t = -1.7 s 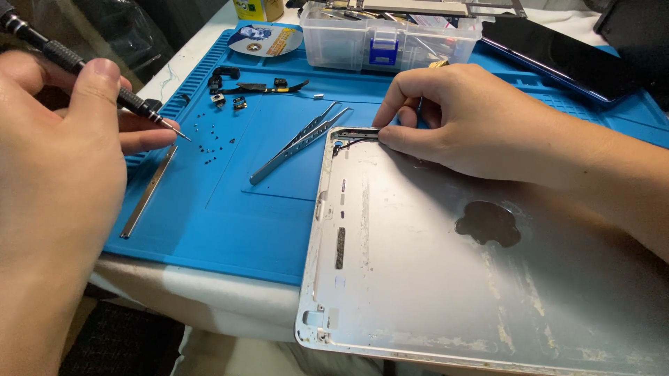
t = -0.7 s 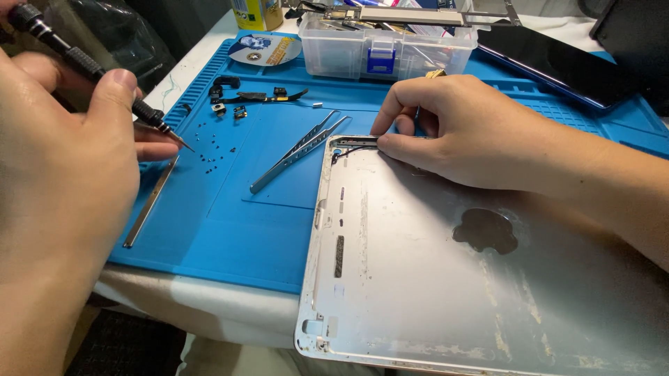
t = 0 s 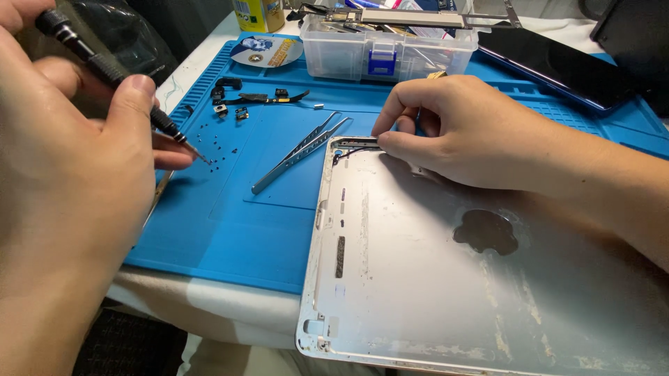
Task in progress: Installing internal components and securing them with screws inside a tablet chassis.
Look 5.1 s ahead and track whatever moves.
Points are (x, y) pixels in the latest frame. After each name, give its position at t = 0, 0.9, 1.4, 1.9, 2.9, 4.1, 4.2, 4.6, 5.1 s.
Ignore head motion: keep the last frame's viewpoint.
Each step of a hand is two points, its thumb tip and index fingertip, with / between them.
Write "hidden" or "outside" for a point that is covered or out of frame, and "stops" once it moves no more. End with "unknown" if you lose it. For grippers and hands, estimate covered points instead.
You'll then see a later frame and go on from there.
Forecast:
black precision screwdriver: (122, 82) (323, 68) (324, 68) (327, 59) (359, 52) (404, 58) stops
tiny black screw: (209, 164) (387, 122) (387, 123) (386, 124) (383, 138) (394, 145) stops
left hand: (127, 71)/outside (327, 51)/(269, 15) (332, 48)/(265, 0) (338, 45)/outside (377, 56)/outside (421, 25)/(411, 21) (417, 26)/(409, 5) (429, 39)/(421, 4) (424, 48)/(414, 8)
right hand: (385, 143)/(383, 141) (385, 141)/(395, 135) (384, 143)/(395, 137) (388, 144)/(392, 137) (408, 152)/(391, 145) (420, 151)/(402, 145) (420, 150)/(401, 146) (420, 146)/(406, 147) (427, 142)/(409, 151)

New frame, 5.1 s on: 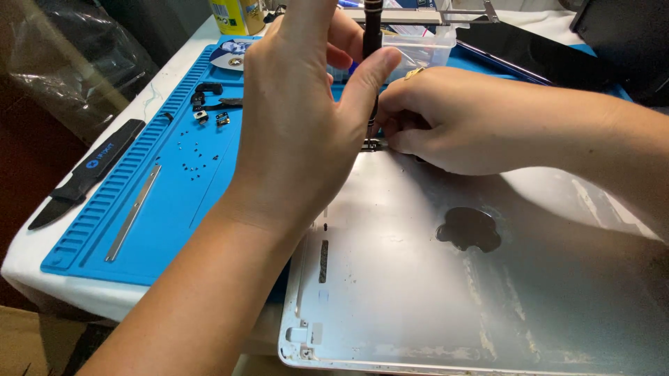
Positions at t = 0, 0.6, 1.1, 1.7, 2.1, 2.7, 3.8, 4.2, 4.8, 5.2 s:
black precision screwdriver: (372, 57) (368, 51) (347, 55) (228, 98) (222, 129) (212, 130) (108, 112) (75, 122) (80, 115) (80, 112)
silver tablet chassis: (464, 255) (465, 250) (468, 250) (465, 254) (463, 256) (471, 256) (469, 274) (466, 270) stops
left hand: (390, 49)/(375, 9) (391, 40)/(367, 8) (351, 17)/(334, 14) (245, 82)/(242, 92) (245, 141)/(246, 151) (270, 130)/(279, 153) (89, 81)/(83, 28) (53, 99)/(64, 103) (64, 89)/(46, 68) (63, 88)/(31, 50)
right hand: (405, 142)/(388, 151) (394, 135)/(379, 140) (397, 134)/(376, 141) (383, 132)/(355, 139) (381, 132)/(352, 139) (358, 121)/(352, 115) (367, 166)/(357, 163) (377, 152)/(361, 155) (378, 152)/(360, 153) (381, 159)/(361, 157)

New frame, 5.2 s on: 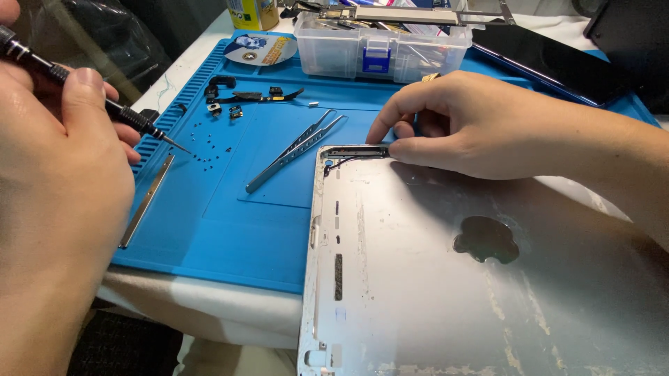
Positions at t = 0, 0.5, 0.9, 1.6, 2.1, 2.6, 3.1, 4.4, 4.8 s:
black precision screwdriver: (94, 97) (95, 97) (91, 89) (305, 76) (305, 81) (308, 79) (308, 79) (310, 77) (309, 61)
tiny black screw: hidden (197, 158) (195, 144) (378, 121) (381, 126) (383, 126) (383, 125) (382, 125) (369, 132)
left hand: (78, 72)/(45, 31) (81, 68)/(23, 8) (67, 61)/(61, 47) (308, 49)/(262, 15) (309, 52)/(266, 16) (311, 49)/(269, 13) (311, 49)/(268, 11) (314, 45)/(269, 13) (322, 37)/outside
right hand: (398, 154)/(377, 152) (396, 141)/(375, 141) (386, 134)/(375, 131) (382, 145)/(388, 129) (383, 141)/(390, 133) (383, 143)/(393, 136) (382, 143)/(392, 137) (379, 144)/(391, 138) (380, 158)/(376, 135)

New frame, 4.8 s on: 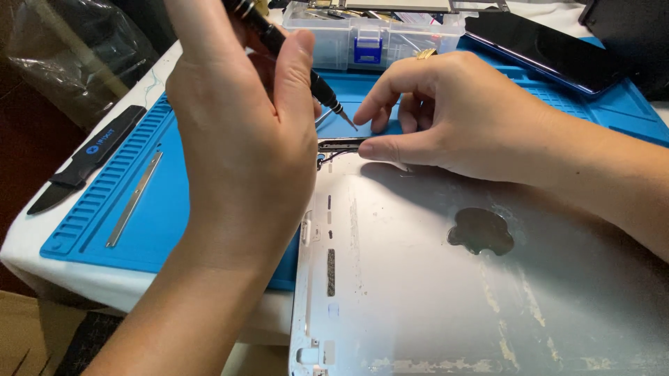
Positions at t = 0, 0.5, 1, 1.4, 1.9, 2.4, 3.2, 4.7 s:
black precision screwdriver: (290, 57) (304, 54) (302, 54) (303, 55) (340, 57) (321, 56) (328, 53) (351, 54)
tiny black screw: (356, 129) (348, 143) stops
left hand: (303, 32)/outside (325, 38)/outside (324, 43)/outside (326, 41)/outside (356, 45)/(342, 11) (355, 31)/(319, 17) (334, 28)/outside (369, 41)/outside
right hand: (370, 155)/(365, 132) (379, 149)/(368, 148) (379, 150)/(367, 148) (379, 150)/(367, 148) (377, 151)/(366, 148) (378, 150)/(366, 149) (371, 150)/(364, 148) (365, 148)/(363, 144)

